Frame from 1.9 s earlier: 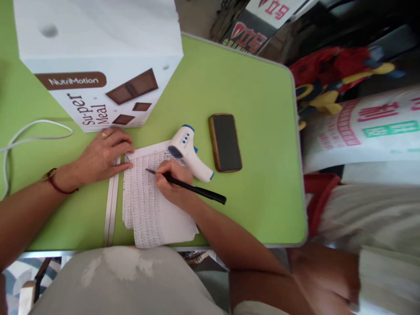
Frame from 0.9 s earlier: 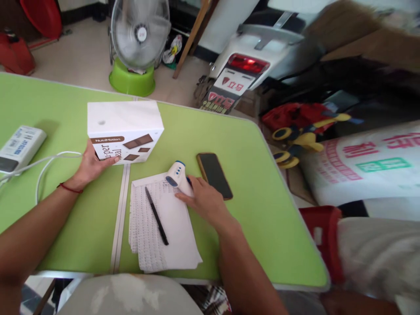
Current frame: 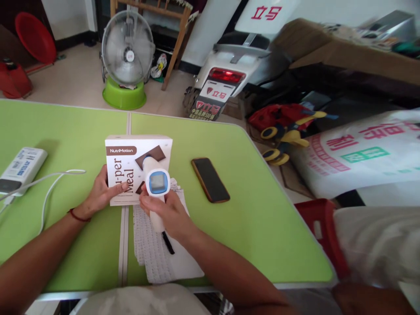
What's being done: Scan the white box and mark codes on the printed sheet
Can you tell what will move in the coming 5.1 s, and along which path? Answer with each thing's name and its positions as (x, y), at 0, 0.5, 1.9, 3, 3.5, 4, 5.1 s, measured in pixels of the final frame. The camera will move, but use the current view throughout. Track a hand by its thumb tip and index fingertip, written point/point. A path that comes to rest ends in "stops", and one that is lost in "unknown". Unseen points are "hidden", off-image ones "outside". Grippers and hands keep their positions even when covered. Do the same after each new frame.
white NutriMotion box: (138, 169) (138, 169) (137, 168) (132, 159) (116, 148) (127, 156) (127, 156)
white and blue handheld scanner: (156, 186) hidden (154, 188) (157, 189) (187, 194) stops
black pen: (166, 239) (166, 239) (166, 239) (166, 239) (166, 239) (166, 239) (181, 205)
left hand: (129, 183)/(122, 171) (130, 184)/(123, 171) (130, 185)/(123, 169) (127, 180)/(115, 164) (122, 176)/(113, 159) (138, 202)/(137, 197) (148, 218)/(146, 205)

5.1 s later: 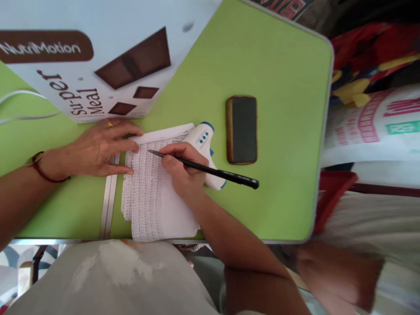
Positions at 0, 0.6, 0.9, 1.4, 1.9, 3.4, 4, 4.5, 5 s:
black pen: (204, 169) (190, 166) (190, 165) (187, 165) (189, 166) (192, 168) stops

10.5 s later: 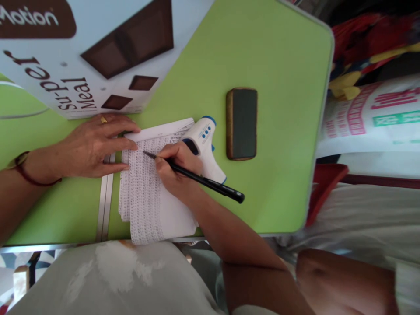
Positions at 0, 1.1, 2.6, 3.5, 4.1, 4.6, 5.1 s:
black pen: (194, 175) (197, 177) (195, 179) (198, 179) (203, 180) (195, 179) (197, 179)

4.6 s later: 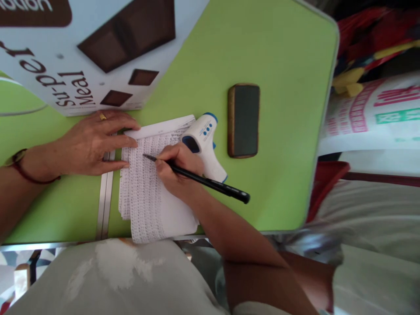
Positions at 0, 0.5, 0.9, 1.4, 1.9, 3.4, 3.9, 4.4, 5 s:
white NutriMotion box: (93, 44) (93, 44) (93, 44) (93, 44) (93, 44) hidden (109, 72) (113, 67) (114, 66)
white and blue handheld scanner: (205, 141) (205, 141) (205, 141) (205, 141) (205, 141) (205, 128) hidden hidden hidden
black pen: (196, 177) (198, 177) (199, 178) (200, 178) (204, 180) (174, 242) stops
right hand: (159, 160)/(162, 166) (161, 160)/(164, 166) (160, 160)/(165, 166) (163, 160)/(167, 166) (165, 159)/(169, 168) (190, 143)/(195, 133) (113, 162)/(119, 138) (104, 148)/(113, 142) (103, 147)/(114, 153)

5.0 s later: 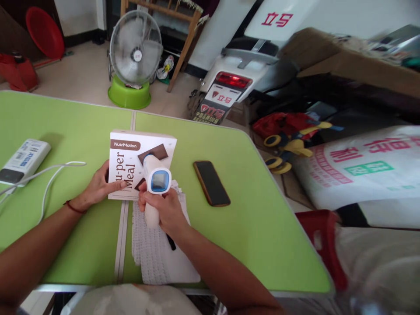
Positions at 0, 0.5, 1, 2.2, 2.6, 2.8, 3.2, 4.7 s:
white NutriMotion box: (140, 164) (141, 165) (140, 164) (133, 143) stops
white and blue handheld scanner: (156, 185) (156, 185) (155, 184) (188, 196) (192, 198) stops
black pen: (170, 241) (170, 241) (170, 241) (170, 241) (171, 211) (168, 201) (176, 207) (176, 209)
left hand: (129, 184)/(123, 168) (130, 184)/(123, 168) (129, 183)/(123, 169) (128, 176)/(108, 145) (141, 197)/(139, 194) (148, 207)/(143, 193) (143, 194)/(142, 188) (144, 199)/(142, 189)
right hand: (138, 194)/(141, 197) (138, 194)/(139, 195) (138, 194)/(141, 194) (185, 205)/(188, 196) (165, 204)/(158, 197) (167, 204)/(163, 188) (165, 201)/(157, 197) (159, 205)/(158, 207)

